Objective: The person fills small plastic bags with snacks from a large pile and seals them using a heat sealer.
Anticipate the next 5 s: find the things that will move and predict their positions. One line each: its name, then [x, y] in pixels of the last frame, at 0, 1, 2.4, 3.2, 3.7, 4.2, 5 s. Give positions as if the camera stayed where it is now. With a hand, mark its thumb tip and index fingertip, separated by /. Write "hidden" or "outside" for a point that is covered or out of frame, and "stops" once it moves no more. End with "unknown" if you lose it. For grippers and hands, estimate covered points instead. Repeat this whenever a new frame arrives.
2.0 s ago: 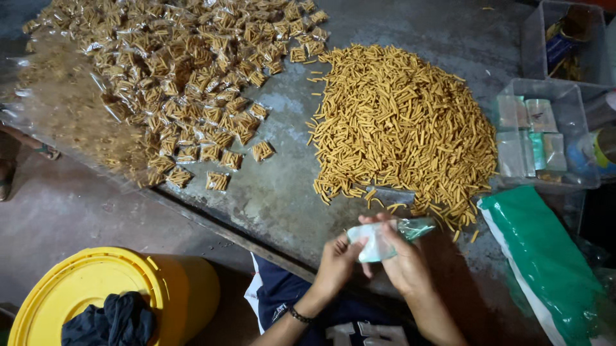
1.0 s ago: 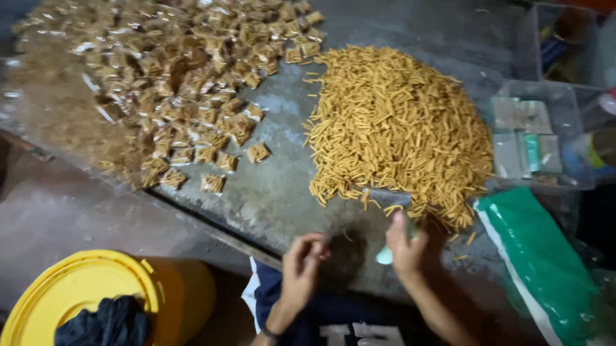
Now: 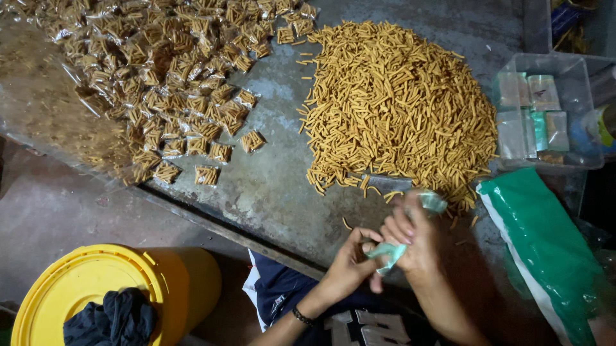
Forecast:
stack of small plastic bags: [393, 250] [393, 241] [391, 239] [398, 243] [398, 238] [402, 233] [388, 236]
left hand: [383, 259]/[378, 245] [315, 238]/[319, 235] [310, 236]/[313, 233] [342, 259]/[349, 250] [373, 244]/[375, 250] [338, 242]/[346, 241] [377, 268]/[383, 256]
right hand: [418, 203]/[408, 212] [408, 211]/[405, 226] [393, 230]/[387, 238] [423, 217]/[415, 244] [403, 227]/[392, 216] [415, 217]/[407, 237] [410, 201]/[395, 206]

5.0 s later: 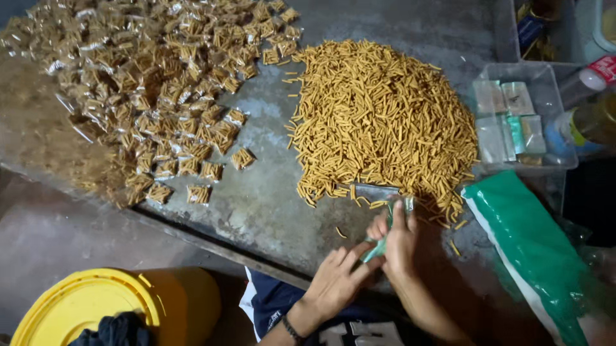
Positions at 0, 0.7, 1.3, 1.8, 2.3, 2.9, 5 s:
stack of small plastic bags: [381, 243] [391, 247] [388, 235] [399, 250] [423, 234] [393, 244] [399, 249]
left hand: [372, 276]/[377, 263] [330, 246]/[335, 241] [373, 280]/[379, 265] [378, 261]/[383, 266] [333, 248]/[342, 248] [374, 254]/[378, 258] [359, 266]/[360, 253]
right hand: [401, 207]/[387, 212] [404, 221]/[400, 234] [416, 209]/[401, 225] [426, 211]/[417, 224] [454, 221]/[437, 239] [417, 228]/[406, 218] [417, 216]/[409, 243]

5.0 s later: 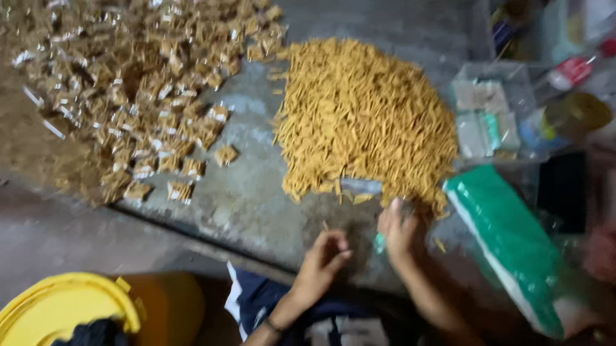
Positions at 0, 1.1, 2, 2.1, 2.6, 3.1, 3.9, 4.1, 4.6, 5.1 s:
stack of small plastic bags: [383, 239] [407, 233] [422, 226] [378, 242] [377, 232] [408, 234] [382, 232] [369, 232] [382, 241] [387, 245]
left hand: [344, 259]/[345, 246] [331, 238]/[334, 231] [353, 251]/[363, 263] [333, 241]/[343, 250] [367, 276]/[362, 244] [354, 250]/[365, 255] [376, 272]/[370, 242] [359, 243]/[363, 252] [341, 245]/[350, 249] [373, 267]/[376, 244]
right hand: [399, 207]/[392, 233] [418, 228]/[404, 223] [469, 219]/[438, 236] [405, 214]/[397, 231] [412, 200]/[396, 225] [437, 211]/[419, 224] [417, 205]/[394, 219] [392, 226]/[379, 212] [396, 214]/[387, 236] [419, 212]/[402, 232]

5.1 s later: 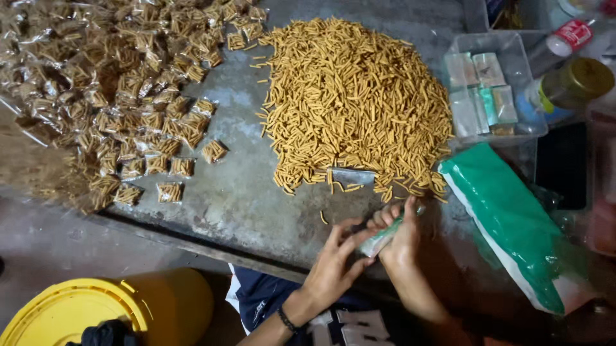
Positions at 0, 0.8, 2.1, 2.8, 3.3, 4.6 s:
stack of small plastic bags: [383, 236] [367, 238] [338, 255] [376, 221] [365, 232] [311, 239]
clear plastic wrapper: hidden [395, 243] [334, 225] [423, 205] [411, 227] [540, 204]
left hand: [369, 260]/[372, 236] [345, 254]/[341, 234] [321, 212]/[343, 208] [360, 247]/[358, 238] [354, 241]/[355, 235] [303, 247]/[298, 228]
right hand: [415, 200]/[399, 221] [387, 246]/[389, 239] [355, 272]/[351, 268] [384, 231]/[393, 212] [401, 231]/[402, 224] [539, 227]/[577, 234]

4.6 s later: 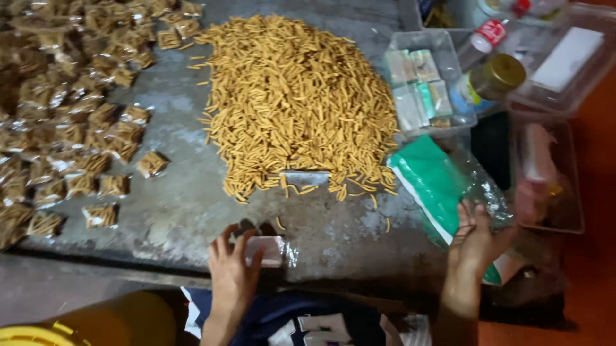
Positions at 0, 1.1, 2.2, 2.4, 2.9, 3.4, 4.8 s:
stack of small plastic bags: [266, 252] [268, 252] [261, 258] [262, 260] [252, 262] stops
metal scoop: [306, 178] [306, 178] [329, 208] [331, 169] [330, 199] [349, 215] [360, 203]
small clear snack bag: hidden hidden hidden hidden [287, 228] [295, 223] [316, 242]
left hand: [262, 257]/[256, 237] [266, 258]/[264, 233] [255, 256]/[254, 247] [255, 253]/[254, 241] [284, 233]/[282, 232] [289, 235]/[289, 241] [321, 270]/[323, 246]
right hand: [479, 211]/[510, 214] [317, 256]/[313, 245] [348, 213]/[344, 210] [344, 174]/[345, 171] [353, 207]/[353, 206] [375, 224]/[375, 222] [378, 205]/[372, 207]

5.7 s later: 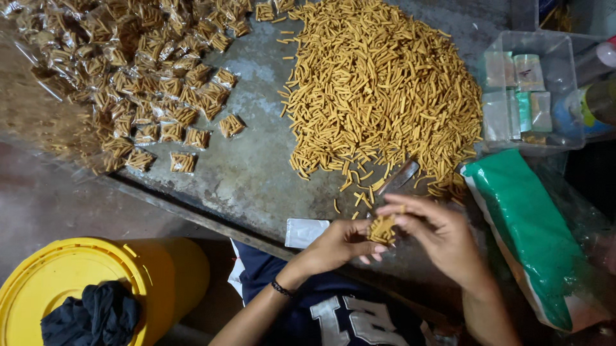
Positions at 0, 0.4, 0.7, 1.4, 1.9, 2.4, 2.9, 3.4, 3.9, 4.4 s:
small clear snack bag: [381, 231] [374, 224] [381, 228] [360, 222] [352, 215] [354, 219] [359, 219] [354, 217] [357, 219] [363, 222]
left hand: [386, 258]/[390, 245] [384, 249]/[388, 234] [393, 247]/[394, 237] [364, 226]/[363, 220] [362, 233]/[360, 214] [359, 233]/[364, 220] [357, 224]/[362, 224] [347, 212]/[352, 213] [364, 238]/[363, 207] [367, 242]/[367, 208]
right hand: [396, 223]/[386, 199] [403, 217]/[399, 185] [385, 219]/[385, 223] [367, 219]/[363, 207] [363, 211]/[363, 211] [362, 216]/[360, 213] [367, 221]/[362, 219] [370, 217]/[365, 211] [369, 220]/[373, 215] [378, 220]/[381, 207]

